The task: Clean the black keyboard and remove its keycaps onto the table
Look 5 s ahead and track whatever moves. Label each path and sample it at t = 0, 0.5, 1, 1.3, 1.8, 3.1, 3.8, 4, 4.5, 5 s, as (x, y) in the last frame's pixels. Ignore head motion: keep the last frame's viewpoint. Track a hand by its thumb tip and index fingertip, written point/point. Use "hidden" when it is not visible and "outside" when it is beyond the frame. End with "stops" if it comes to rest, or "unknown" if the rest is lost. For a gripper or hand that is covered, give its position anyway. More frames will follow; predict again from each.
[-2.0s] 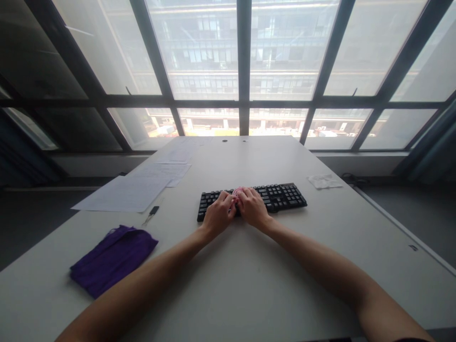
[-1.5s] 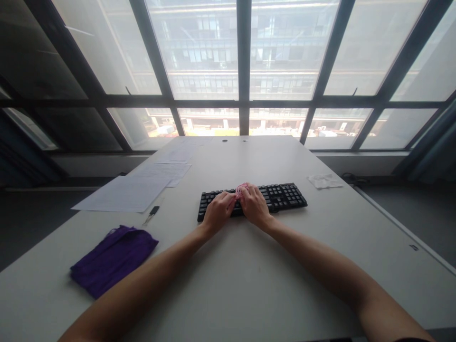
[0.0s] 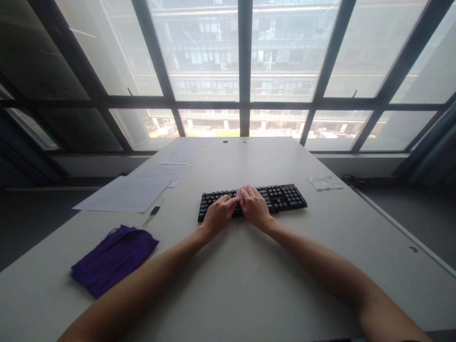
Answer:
left hand: (236, 204)/(240, 200) (236, 204)/(240, 200) (235, 204)/(241, 200) (235, 202)/(240, 200) (242, 215)/(240, 200) (234, 204)/(240, 197) stops

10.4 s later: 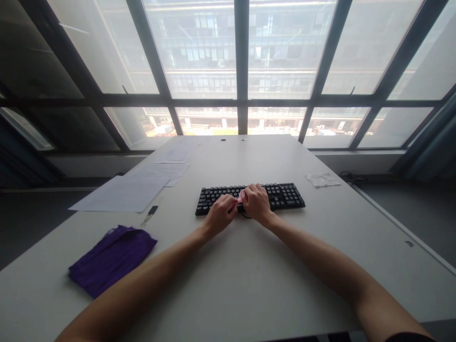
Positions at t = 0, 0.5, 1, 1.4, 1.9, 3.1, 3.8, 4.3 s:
left hand: (236, 205)/(238, 206) (233, 202)/(238, 204) (234, 202)/(238, 205) (235, 204)/(240, 204) (237, 205)/(243, 202) (234, 202)/(243, 199) (232, 201)/(241, 196) (231, 203)/(239, 198)

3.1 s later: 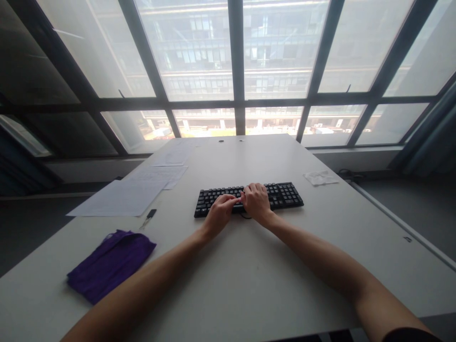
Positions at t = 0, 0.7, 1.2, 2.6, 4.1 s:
pink hairbrush: (241, 197) (239, 195) (242, 192) (242, 192) (264, 186)
left hand: (233, 203)/(242, 200) (230, 202)/(240, 197) (230, 204)/(238, 198) (230, 204)/(238, 193) (256, 193)/(264, 190)
right hand: (242, 193)/(245, 194) (242, 198)/(241, 188) (246, 192)/(245, 188) (244, 192)/(242, 189) (271, 187)/(262, 184)

